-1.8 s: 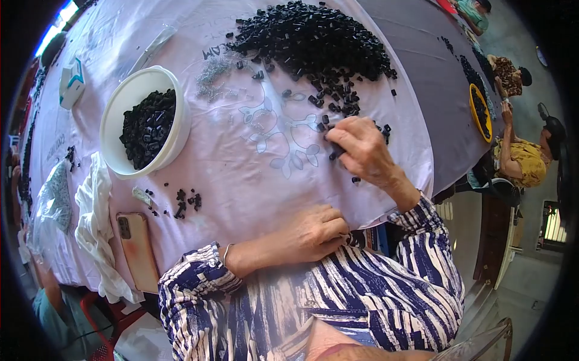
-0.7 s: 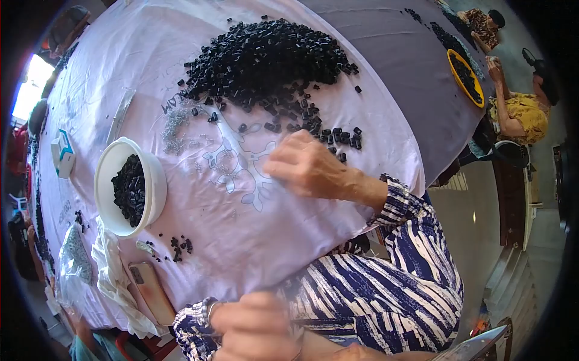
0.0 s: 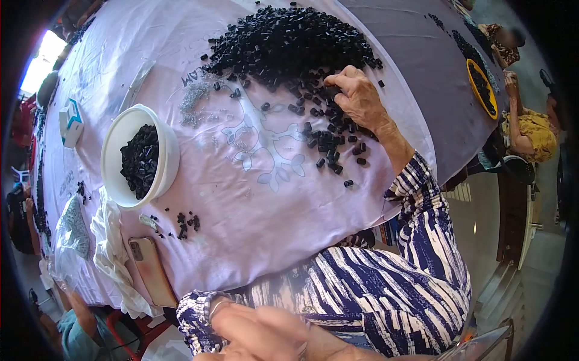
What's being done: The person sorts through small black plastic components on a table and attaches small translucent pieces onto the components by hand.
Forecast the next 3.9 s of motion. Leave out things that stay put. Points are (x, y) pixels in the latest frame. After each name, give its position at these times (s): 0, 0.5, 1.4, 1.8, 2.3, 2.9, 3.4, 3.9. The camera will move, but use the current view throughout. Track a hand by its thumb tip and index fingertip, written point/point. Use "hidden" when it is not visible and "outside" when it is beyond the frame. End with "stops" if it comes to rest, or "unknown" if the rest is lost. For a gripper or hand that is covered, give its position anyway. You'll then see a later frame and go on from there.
small black plastic component: hidden hidden (299, 200) (301, 206) (278, 191) (281, 195) (279, 198) (292, 201)
left hand: outside (308, 237)/(304, 227) (303, 210)/(300, 203) (302, 215)/(299, 206) (281, 196)/(275, 192) (283, 202)/(277, 196) (284, 204)/(281, 197) (292, 208)/(288, 202)
right hand: (337, 95)/(326, 83) (338, 105)/(329, 93) (316, 205)/(304, 195) (317, 195)/(310, 183) (299, 153)/(287, 143) (297, 192)/(289, 186) (298, 203)/(286, 194) (312, 203)/(300, 194)

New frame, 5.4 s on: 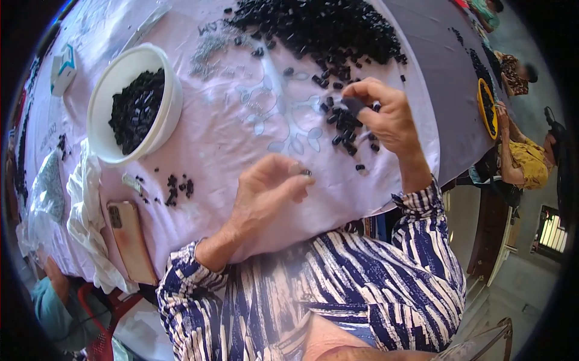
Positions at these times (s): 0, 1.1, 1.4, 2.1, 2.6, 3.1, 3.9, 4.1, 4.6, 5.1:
small black plastic component: (306, 171) (311, 180) (311, 180) (300, 174) (297, 169) (296, 164) (290, 157) (282, 149) stops
left hand: (307, 182)/(302, 175) (312, 190)/(305, 183) (311, 187)/(305, 182) (300, 182)/(294, 178) (295, 175)/(290, 173) (296, 168)/(291, 163) (287, 162)/(283, 162) (278, 154)/(276, 154) stops
right hand: (354, 109)/(343, 91) (329, 182)/(314, 173) (328, 183)/(314, 172) (323, 182)/(312, 170) (316, 178)/(304, 162) (316, 177)/(303, 158) (299, 175)/(291, 151) (287, 174)/(283, 142) stops

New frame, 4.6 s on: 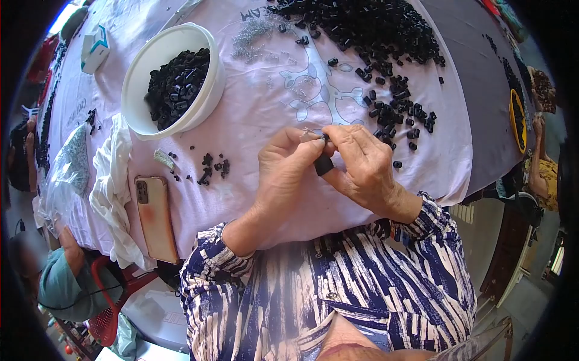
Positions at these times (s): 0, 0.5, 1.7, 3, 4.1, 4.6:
left hand: (317, 140)/(315, 142) (317, 141)/(316, 141) (324, 143)/(320, 143) (190, 88)/(167, 77) (347, 181)/(349, 175) (350, 170)/(360, 170)
right hand: (325, 160)/(328, 128) (327, 163)/(328, 132) (326, 166)/(330, 135) (383, 110)/(380, 97) (377, 140)/(373, 122) (349, 189)/(352, 169)

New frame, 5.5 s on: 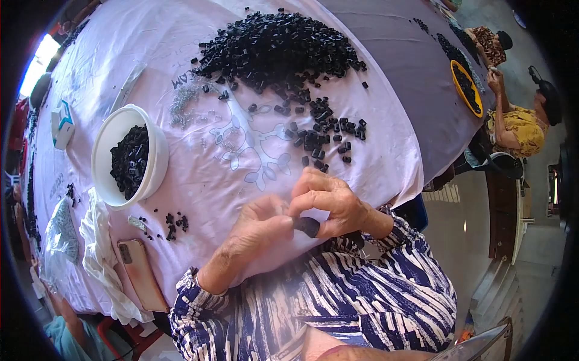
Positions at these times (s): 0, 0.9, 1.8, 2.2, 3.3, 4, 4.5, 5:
small black plastic component: hidden (301, 252) (273, 189) (272, 193) (287, 200) (286, 202) (276, 194) (279, 199)
left hand: (289, 218)/(285, 216) (298, 264)/(297, 252) (274, 198)/(267, 191) (274, 198)/(269, 192) (285, 209)/(281, 202) (285, 207)/(279, 201) (278, 201)/(272, 197) (279, 205)/(273, 201)
right hand: (299, 225)/(295, 212) (253, 194)/(243, 187) (290, 190)/(282, 182) (292, 196)/(274, 186) (348, 99)/(334, 86) (342, 103)/(334, 91) (290, 194)/(281, 182) (288, 200)/(279, 192)

